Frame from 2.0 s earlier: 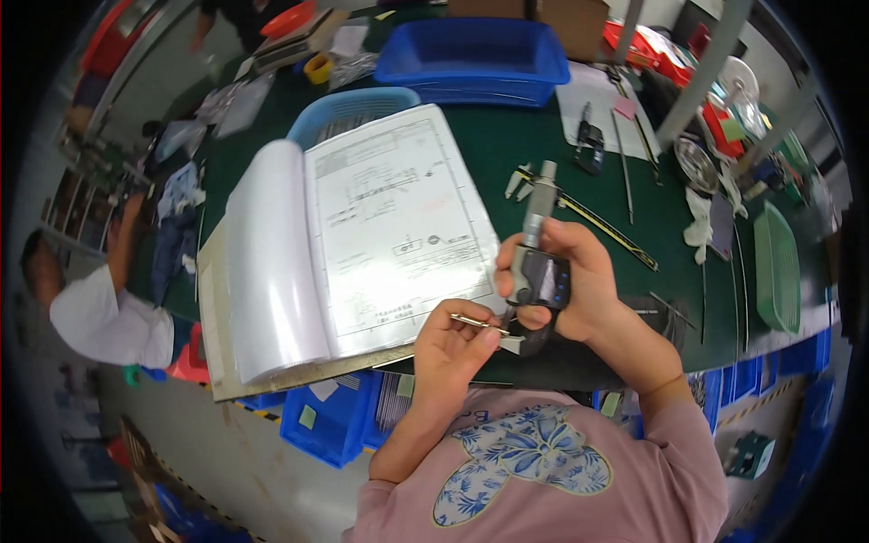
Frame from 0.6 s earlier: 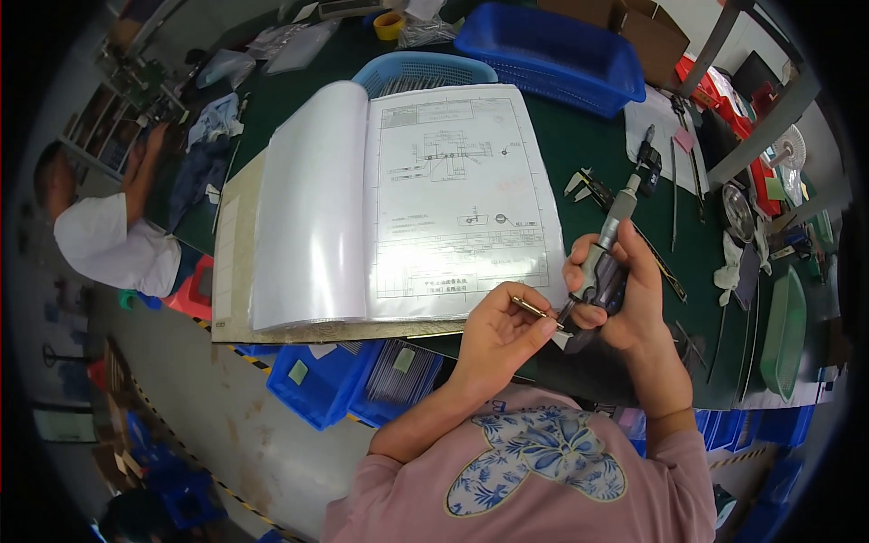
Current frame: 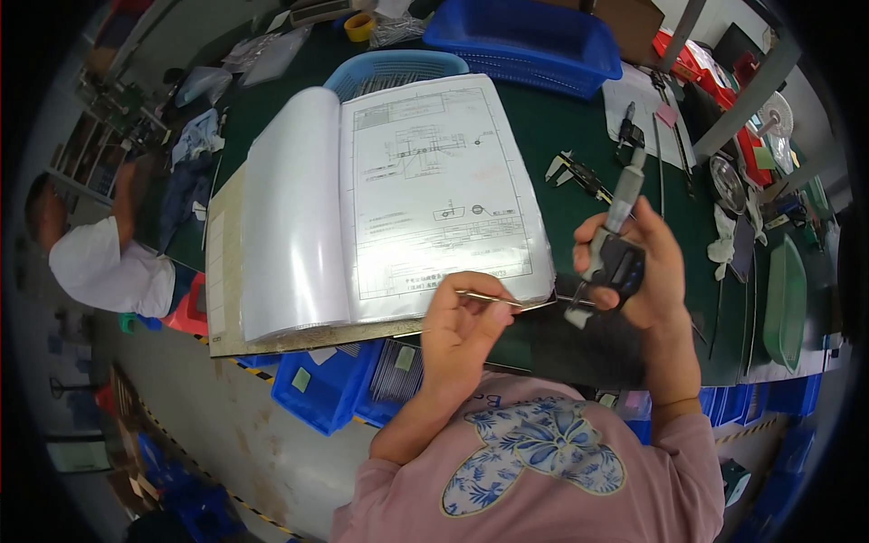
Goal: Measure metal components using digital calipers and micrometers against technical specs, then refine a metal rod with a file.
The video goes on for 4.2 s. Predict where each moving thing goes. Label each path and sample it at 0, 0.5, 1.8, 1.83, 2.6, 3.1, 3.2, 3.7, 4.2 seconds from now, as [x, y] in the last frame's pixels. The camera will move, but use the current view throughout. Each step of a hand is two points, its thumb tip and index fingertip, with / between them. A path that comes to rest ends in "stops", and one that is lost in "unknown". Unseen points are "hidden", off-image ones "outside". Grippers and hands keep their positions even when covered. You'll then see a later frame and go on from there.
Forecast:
grey digital micrometer: [614, 254] [709, 239] [704, 248] stops
small metal pin: [489, 299] [423, 309] [528, 321] [528, 322] [530, 328] [514, 304] [485, 283] [450, 167] [436, 176]
left hand: [504, 303]/[495, 290] [443, 311]/[436, 297] [520, 328]/[521, 314] [521, 329]/[521, 315] [519, 339]/[512, 316] [491, 320]/[487, 304] [473, 308]/[468, 293] [369, 251]/[362, 222] [387, 194]/[393, 180]
right hand: [644, 196]/[584, 231] [706, 225]/[707, 236] [549, 329]/[552, 304] [548, 328]/[551, 306] [550, 333]/[557, 315] [530, 306]/[533, 286] [511, 286]/[516, 261] [449, 174]/[434, 162] [459, 177]/[458, 169]

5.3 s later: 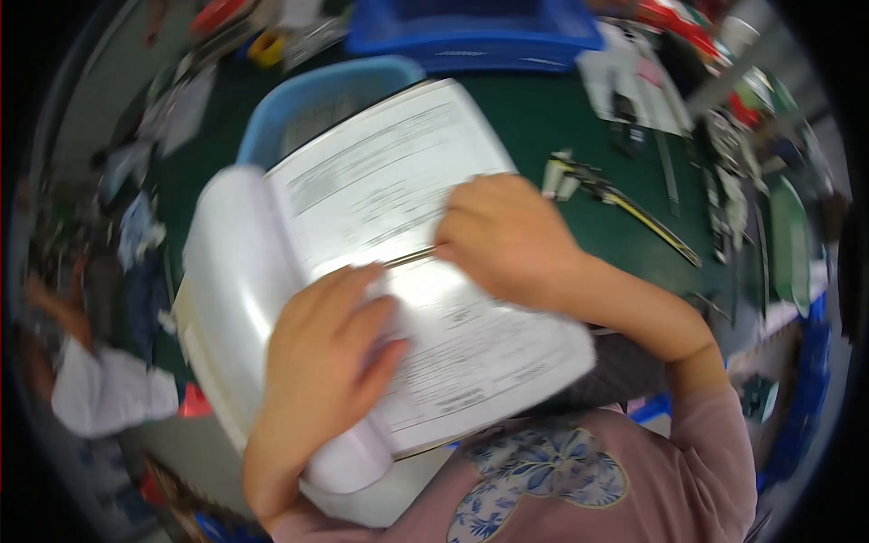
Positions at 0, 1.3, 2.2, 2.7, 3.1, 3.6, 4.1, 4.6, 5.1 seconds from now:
small metal pin: [411, 257] [471, 437] [551, 364] [574, 390] [575, 394] [565, 390] [577, 380] [573, 386] [571, 384]
digital caliper: [611, 195] [627, 202] [699, 341] [676, 386] [678, 389] [680, 387] [671, 390] stops
left hand: [390, 351]/[380, 315] [469, 440]/[454, 417] [540, 378]/[544, 356] [556, 406]/[567, 379] [558, 411]/[569, 384] [545, 408]/[561, 373] [553, 405]/[569, 382] [555, 408]/[569, 381] [551, 406]/[566, 390]
right hand: [448, 251]/[454, 245] [586, 194]/[604, 175] [677, 357]/[706, 319] [668, 395]/[686, 345] [675, 394]/[689, 349] [680, 389]/[691, 351] [665, 402]/[689, 353] [674, 395]/[688, 358] [671, 395]/[688, 356]

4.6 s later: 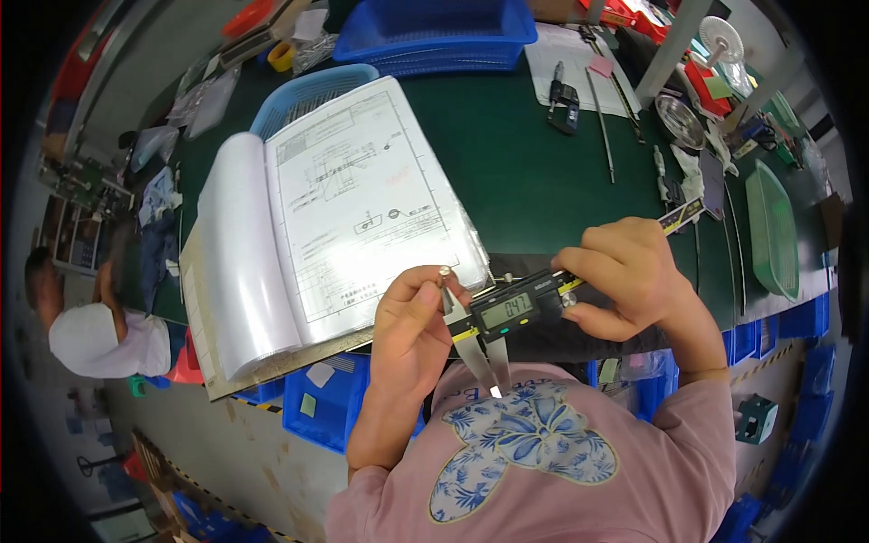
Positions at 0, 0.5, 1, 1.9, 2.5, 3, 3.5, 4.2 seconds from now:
small metal pin: [444, 274] [443, 273] [448, 277] [444, 279] [381, 302] [387, 301] [400, 267] [359, 218]
digital caliper: [549, 288] [548, 287] [553, 290] [548, 291] [576, 177] [565, 175] stops
left hand: [425, 291]/[441, 270] [422, 289]/[439, 279] [428, 291]/[446, 281] [428, 292]/[445, 277] [366, 308]/[364, 304] [374, 307]/[374, 302] [394, 279]/[388, 268] [350, 331]/[334, 289]
right hand: [569, 306]/[577, 264] [568, 309]/[581, 266] [563, 315]/[581, 264] [567, 311]/[578, 270] [580, 186]/[586, 170] [573, 182]/[576, 171] [431, 278]/[421, 260] [376, 217]/[371, 210]

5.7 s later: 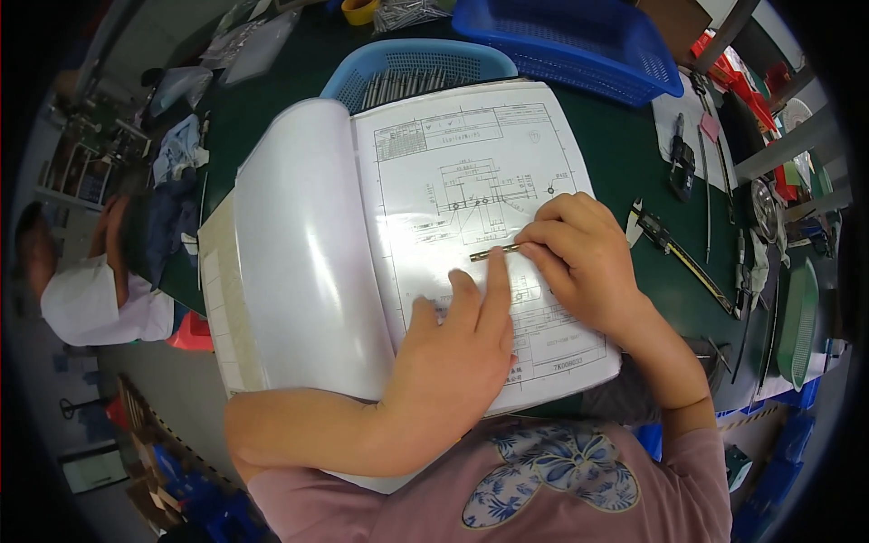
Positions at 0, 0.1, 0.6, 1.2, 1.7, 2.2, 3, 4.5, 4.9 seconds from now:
small metal pin: [497, 251] [497, 251] [502, 249] [500, 264] [542, 273] [610, 296] [579, 312] [617, 248] [617, 240]
black ring binder of drawings: [391, 258] [391, 258] [391, 258] [391, 258] [391, 258] [392, 259] [402, 252] [374, 256] [443, 195]
left hand: [490, 352]/[471, 320] [498, 357]/[481, 323] [492, 360]/[468, 330] [475, 407]/[458, 370] [314, 466]/[354, 452] [297, 432]/[329, 405] [341, 416]/[250, 413] [279, 400]/[269, 380] [355, 424]/[313, 411]
right hand: [534, 247]/[533, 241] [534, 246]/[534, 241] [535, 247]/[534, 241] [543, 263]/[543, 258] [579, 275]/[585, 270] [634, 298]/[636, 293] [607, 293]/[596, 312] [631, 247]/[625, 271] [631, 235]/[623, 253]

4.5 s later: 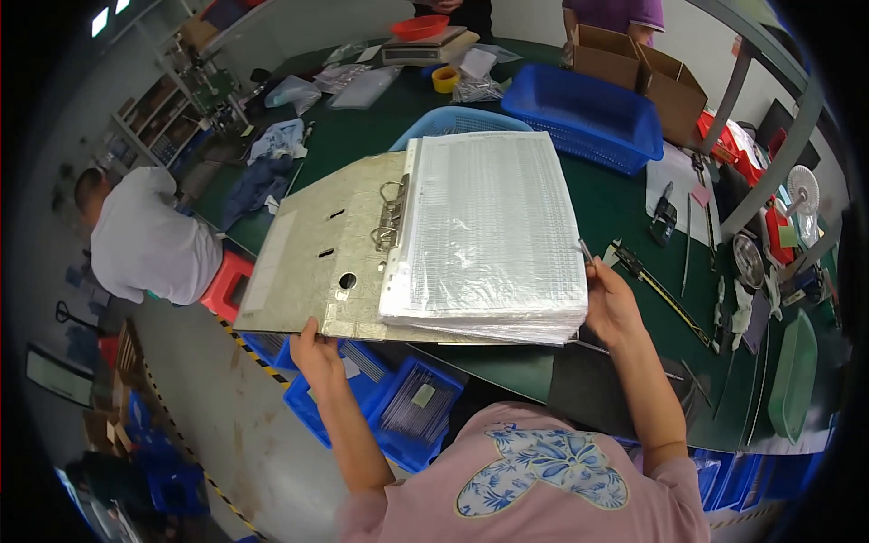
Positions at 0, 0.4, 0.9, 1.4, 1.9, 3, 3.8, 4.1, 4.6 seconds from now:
small metal pin: [587, 254] [586, 247] [585, 238] [585, 270] [540, 16] outside hidden hidden hidden
black ring binder of drawings: [414, 247] [473, 215] [472, 226] [472, 226] [358, 75] hidden hidden hidden hidden
left hand: [306, 317]/[303, 307] [366, 324]/[344, 295] [415, 323]/[438, 297] [410, 343]/[413, 298] [214, 257]/[218, 182] outside [630, 376]/[663, 376] [599, 436]/[622, 438] [612, 410]/[621, 421]
right hand: [598, 256]/[592, 271] [604, 254]/[595, 265] [602, 251]/[590, 258] [601, 281]/[587, 293] [590, 69]/[554, 60] outside unknown

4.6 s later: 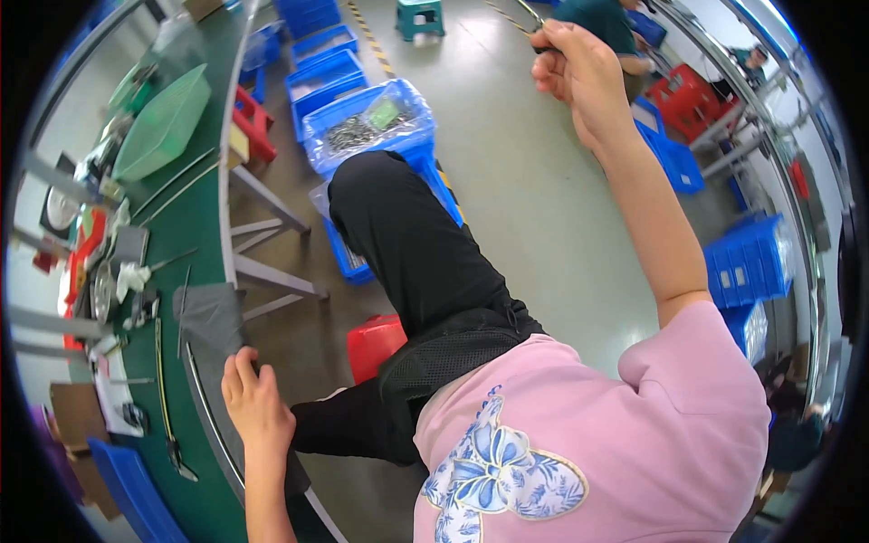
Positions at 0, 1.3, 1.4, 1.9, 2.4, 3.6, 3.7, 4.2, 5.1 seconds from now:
small metal pin: [531, 12] [634, 58] [617, 30] outside outside [146, 84] [120, 113] [119, 117] [118, 124]
left hand: [268, 400]/[267, 381] [457, 87]/[450, 106] [441, 104]/[440, 125] [428, 97]/[440, 115] [436, 37]/[444, 60] [185, 110]/[171, 129] [186, 108]/[171, 128] stops
right hand: [554, 34]/[536, 44] [644, 68]/[645, 79] [629, 41]/[630, 51] outside outside [149, 72]/[154, 73] [123, 101]/[128, 102] [120, 136]/[124, 134] [111, 157]/[113, 164]

